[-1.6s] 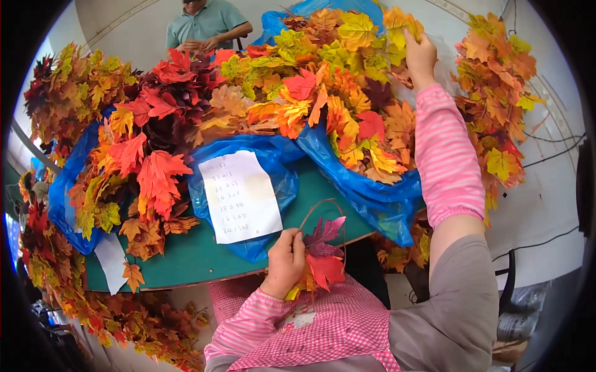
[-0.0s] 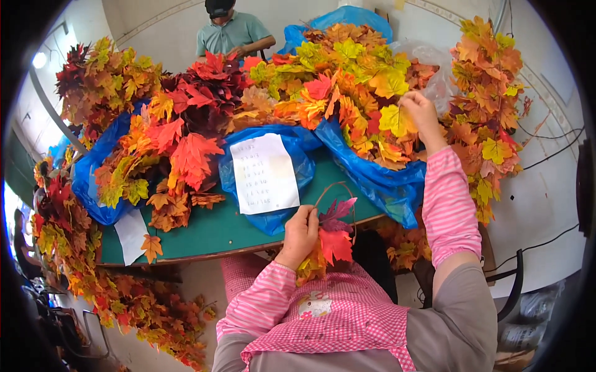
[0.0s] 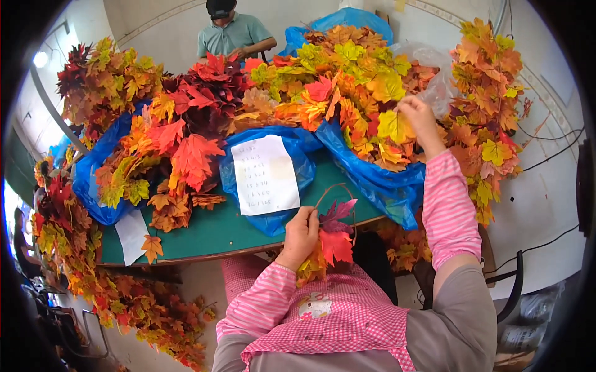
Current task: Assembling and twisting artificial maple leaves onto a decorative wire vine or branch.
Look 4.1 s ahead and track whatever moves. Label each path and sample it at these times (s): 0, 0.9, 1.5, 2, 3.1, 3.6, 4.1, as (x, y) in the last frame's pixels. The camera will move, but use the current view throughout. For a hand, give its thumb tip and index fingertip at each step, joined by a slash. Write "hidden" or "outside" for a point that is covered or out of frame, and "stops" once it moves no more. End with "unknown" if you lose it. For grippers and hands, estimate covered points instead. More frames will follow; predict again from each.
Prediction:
brown wire vine with maple leaves: (328, 233) (328, 238) (324, 242) stops
yellow maple leaf sprig: (395, 126) (325, 199) (332, 224) (331, 217) (335, 219) (327, 219) (326, 221)
right hand: (398, 104)/(396, 105) (336, 206)/(336, 203) (326, 206)/(324, 202) (326, 201)/(323, 198) (330, 204)/(326, 201) (326, 204)/(324, 202) (325, 207)/(322, 204)

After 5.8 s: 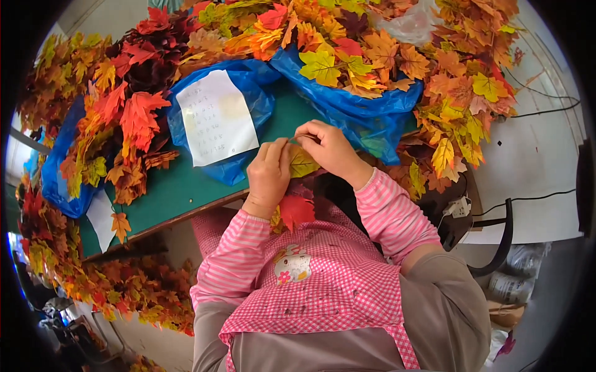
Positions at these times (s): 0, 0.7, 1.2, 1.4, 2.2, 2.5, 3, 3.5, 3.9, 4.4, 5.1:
yellow maple leaf sprig: (302, 162) (301, 175) (301, 170) (307, 170) (298, 179) (297, 180) (298, 181) (298, 180) (299, 186) (296, 181) (276, 208)
tan maple leaf sprig: (380, 48) (378, 59) (375, 52) (336, 50) (291, 162) (291, 163) (290, 164) (286, 169) (290, 174) (301, 164) (298, 182)
left hand: (286, 147)/(286, 140) (285, 155)/(282, 154) (285, 153)/(283, 151) (289, 155)/(287, 154) (278, 149)/(278, 149) (278, 149)/(279, 149) (279, 150)/(279, 150) (279, 148)/(279, 147) (280, 152)/(281, 146) (282, 150)/(281, 144) (290, 164)/(290, 162)
right hand: (299, 140)/(297, 137) (368, 54)/(365, 55) (377, 37)/(370, 36) (365, 44)/(358, 42) (296, 141)/(293, 138) (294, 140)/(292, 139) (293, 142)/(290, 140) (290, 146)/(287, 142) (306, 147)/(304, 141) (306, 133)/(301, 135) (299, 149)/(294, 142)

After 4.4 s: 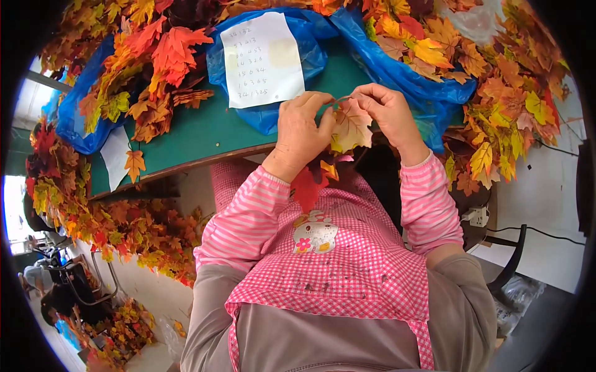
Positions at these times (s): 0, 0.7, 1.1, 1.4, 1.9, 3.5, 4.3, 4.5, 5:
yellow maple leaf sprig: (337, 144) (309, 168) (324, 163) (321, 167) (321, 170) (321, 172) (323, 174) (322, 173) (328, 172)
tan maple leaf sprig: (352, 126) (337, 147) (331, 137) (330, 141) (330, 145) (329, 145) (332, 146) (331, 146) (342, 144)
yellow-green maple leaf sprig: hidden outside outside outside outside (415, 18) stops
salmon-orange maple leaf sprig: hidden hidden hidden hidden hidden (428, 63) (439, 63) (464, 57) (426, 61)
left hand: (329, 109)/(329, 102) (334, 125)/(332, 123) (325, 110)/(326, 108) (323, 112)/(323, 111) (325, 115)/(325, 113) (326, 117)/(326, 114) (328, 116)/(327, 114) (328, 116)/(327, 114) (336, 116)/(335, 112)
right hand: (357, 97)/(351, 98) (346, 111)/(343, 103) (381, 59)/(377, 61) (384, 12)/(385, 4) (441, 4)/(442, 3) (445, 62)/(441, 61) (455, 45)/(455, 44) (474, 42)/(476, 43) (425, 37)/(422, 38)

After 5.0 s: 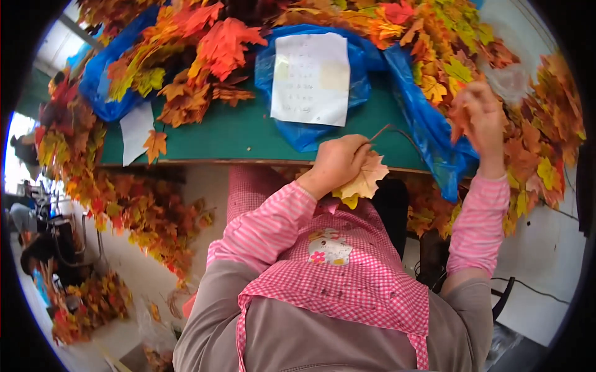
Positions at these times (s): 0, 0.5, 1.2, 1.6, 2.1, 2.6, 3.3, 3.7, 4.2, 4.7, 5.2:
tan maple leaf sprig: (367, 175) (364, 186) (363, 183) (362, 183) (362, 185) (360, 186) (353, 186) (353, 187) (356, 186) stops
salmon-orange maple leaf sprig: (462, 116) (371, 165) (372, 162) (372, 162) (372, 163) (368, 167) (372, 175) (370, 179) (365, 179) (373, 144) (372, 142)
left hand: (368, 147)/(367, 144) (363, 146)/(363, 140) (360, 142)/(359, 140) (361, 142)/(359, 140) (361, 142)/(359, 141) (360, 142)/(358, 141) (362, 134)/(361, 116) (366, 143)/(364, 142) (360, 138)/(363, 145) (358, 139)/(357, 139) (356, 141)/(356, 140)
right hand: (467, 94)/(464, 94) (374, 146)/(372, 139) (379, 142)/(376, 138) (381, 141)/(378, 138) (376, 141)/(373, 137) (371, 144)/(369, 138) (377, 132)/(377, 129) (374, 141)/(375, 135) (368, 143)/(368, 138) (443, 111)/(442, 106) (443, 92)/(443, 94)

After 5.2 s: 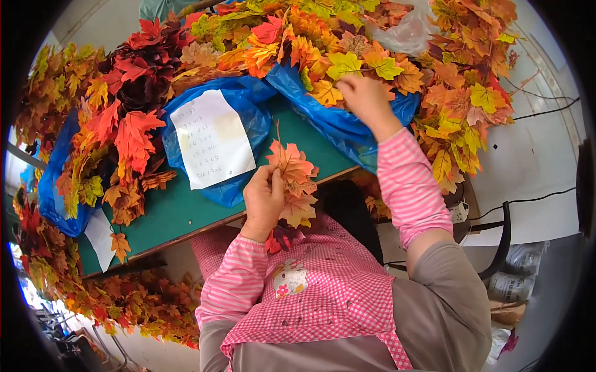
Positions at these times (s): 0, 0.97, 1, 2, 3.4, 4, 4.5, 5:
yellow-green maple leaf sprig: (345, 65) (315, 102) (313, 108) (305, 179) (316, 189) (301, 191) stops
salmon-orange maple leaf sprig: (292, 166) (296, 161) (297, 161) (284, 153) (274, 160) (278, 164) (272, 167) (271, 167)
left hand: (278, 172)/(278, 171) (283, 167)/(280, 167) (283, 168)/(280, 167) (282, 169)/(280, 166) (291, 177)/(291, 165) (279, 172)/(279, 167) stops
right hand: (341, 83)/(342, 84) (336, 113)/(343, 109) (331, 120)/(337, 118) (300, 161)/(295, 158) (296, 160)/(293, 159) (291, 155)/(288, 156) (352, 108)/(351, 108) (371, 70)/(376, 69)

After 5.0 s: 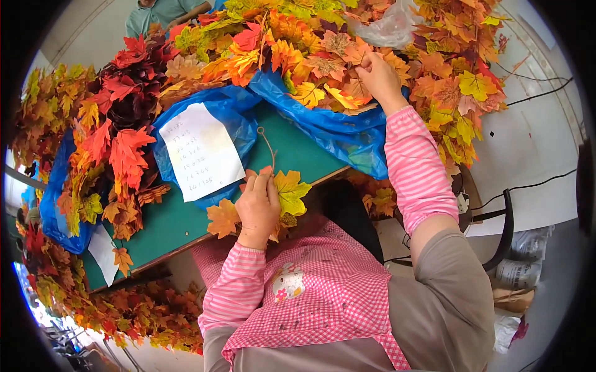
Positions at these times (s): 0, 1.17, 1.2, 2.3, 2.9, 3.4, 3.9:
yellow-green maple leaf sprig: (291, 193) (294, 190) (294, 190) (297, 195) (297, 195) (293, 201) (299, 220)
orange maple leaf sprig: (359, 54) (315, 39) (310, 51) (285, 179) (285, 179) (280, 188) (294, 199)
right hand: (356, 67)/(361, 66) (348, 40)/(341, 34) (342, 50)/(336, 45) (284, 160)/(281, 158) (283, 162)/(279, 160) (278, 170)/(274, 168) (286, 174)/(280, 173)

